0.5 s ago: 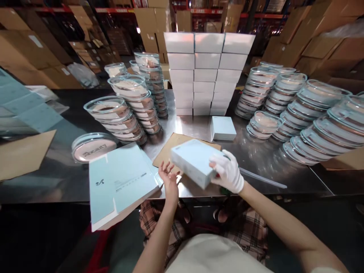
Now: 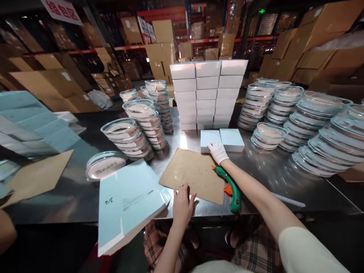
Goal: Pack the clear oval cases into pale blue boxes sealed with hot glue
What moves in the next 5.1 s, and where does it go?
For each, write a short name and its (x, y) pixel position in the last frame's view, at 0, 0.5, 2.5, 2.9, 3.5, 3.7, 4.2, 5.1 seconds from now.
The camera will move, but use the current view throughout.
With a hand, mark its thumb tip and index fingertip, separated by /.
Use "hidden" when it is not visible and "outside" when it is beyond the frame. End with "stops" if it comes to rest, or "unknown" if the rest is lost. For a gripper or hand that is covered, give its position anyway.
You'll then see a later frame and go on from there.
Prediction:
green hot glue gun: (229, 184) (229, 184) (229, 184) (229, 184) (229, 184) (229, 184) (229, 184) (257, 192)
pale blue box: (130, 202) (130, 202) (124, 199) (192, 237) (201, 251) (208, 222) (214, 225) (213, 230)
left hand: (192, 194)/(188, 184) (212, 150)/(212, 143) (121, 209)/(98, 207) (181, 242)/(181, 228) (190, 269)/(188, 234) (198, 244)/(184, 218) (204, 250)/(195, 227) (206, 217)/(201, 210)

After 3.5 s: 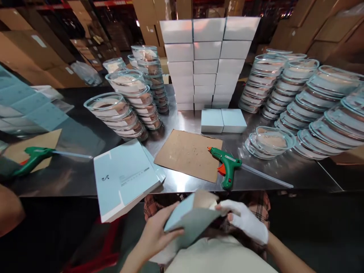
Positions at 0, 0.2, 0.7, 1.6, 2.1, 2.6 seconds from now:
green hot glue gun: (227, 163) (227, 163) (227, 163) (252, 170) (225, 193) hidden
pale blue box: (193, 218) (201, 195) (206, 198) (205, 201) (209, 204) (204, 203)
left hand: (183, 230)/(183, 204) (191, 212)/(178, 191) (196, 218)/(188, 199) (199, 191)/(194, 185) (207, 193)/(201, 185) (196, 194)/(190, 187)
right hand: (226, 217)/(214, 210) (223, 213)/(226, 175) (223, 191)/(229, 178) (235, 187)/(236, 187) (221, 203)/(225, 199) unknown

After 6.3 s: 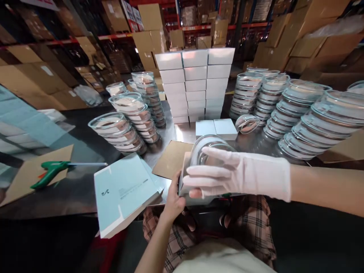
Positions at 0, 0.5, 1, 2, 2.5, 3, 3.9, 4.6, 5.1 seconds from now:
green hot glue gun: hidden (219, 163) (219, 163) (230, 160) (215, 191) (218, 181) (223, 167) stops
pale blue box: (195, 184) (193, 182) (193, 183) (201, 204) (203, 207) (204, 203) (203, 206) (198, 211) (201, 200)
clear oval case: (208, 161) (196, 187) hidden hidden hidden hidden hidden hidden hidden
left hand: (182, 198)/(183, 170) (179, 204)/(178, 186) unknown
right hand: (213, 175)/(192, 194) (214, 189)/(209, 162) (205, 173)/(207, 160) (227, 175)/(229, 176) (213, 204)/(215, 200) unknown

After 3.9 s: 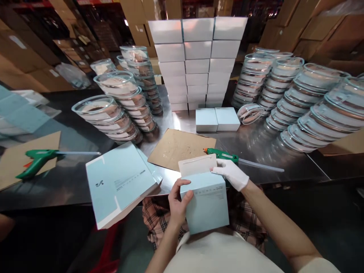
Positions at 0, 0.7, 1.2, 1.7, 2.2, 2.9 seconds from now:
pale blue box: (205, 200) (200, 205) (203, 194) (184, 115) stops
left hand: (190, 189)/(188, 185) (183, 189)/(186, 189) (189, 196)/(178, 175) (179, 110)/(173, 108) unknown
right hand: (209, 169)/(206, 164) (212, 193)/(200, 185) (212, 176)/(208, 161) (255, 168)/(250, 161) (254, 147)/(250, 144) (213, 129)/(214, 119)

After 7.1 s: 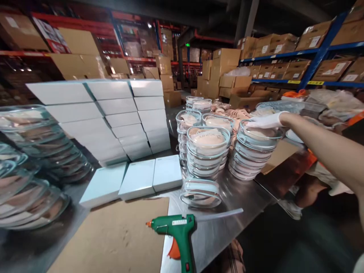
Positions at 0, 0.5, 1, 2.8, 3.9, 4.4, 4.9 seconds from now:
green hot glue gun: (177, 231) (177, 231) (177, 231) (177, 231) (177, 237) (181, 259) outside

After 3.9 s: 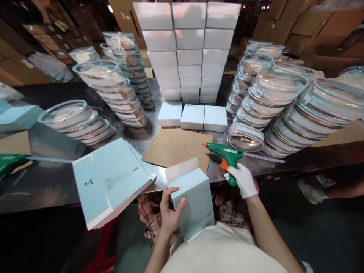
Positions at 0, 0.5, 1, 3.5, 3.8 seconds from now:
green hot glue gun: (227, 156) (230, 166) (234, 178) (222, 162) hidden
pale blue box: (192, 200) (205, 194) (200, 195) (187, 181) (200, 177)
clear oval case: (246, 138) (246, 138) (246, 138) (259, 140) (247, 142)
left hand: (183, 196)/(178, 190) (201, 192)/(197, 186) (191, 195)/(187, 188) (182, 202)/(162, 174) (192, 217)/(184, 164)

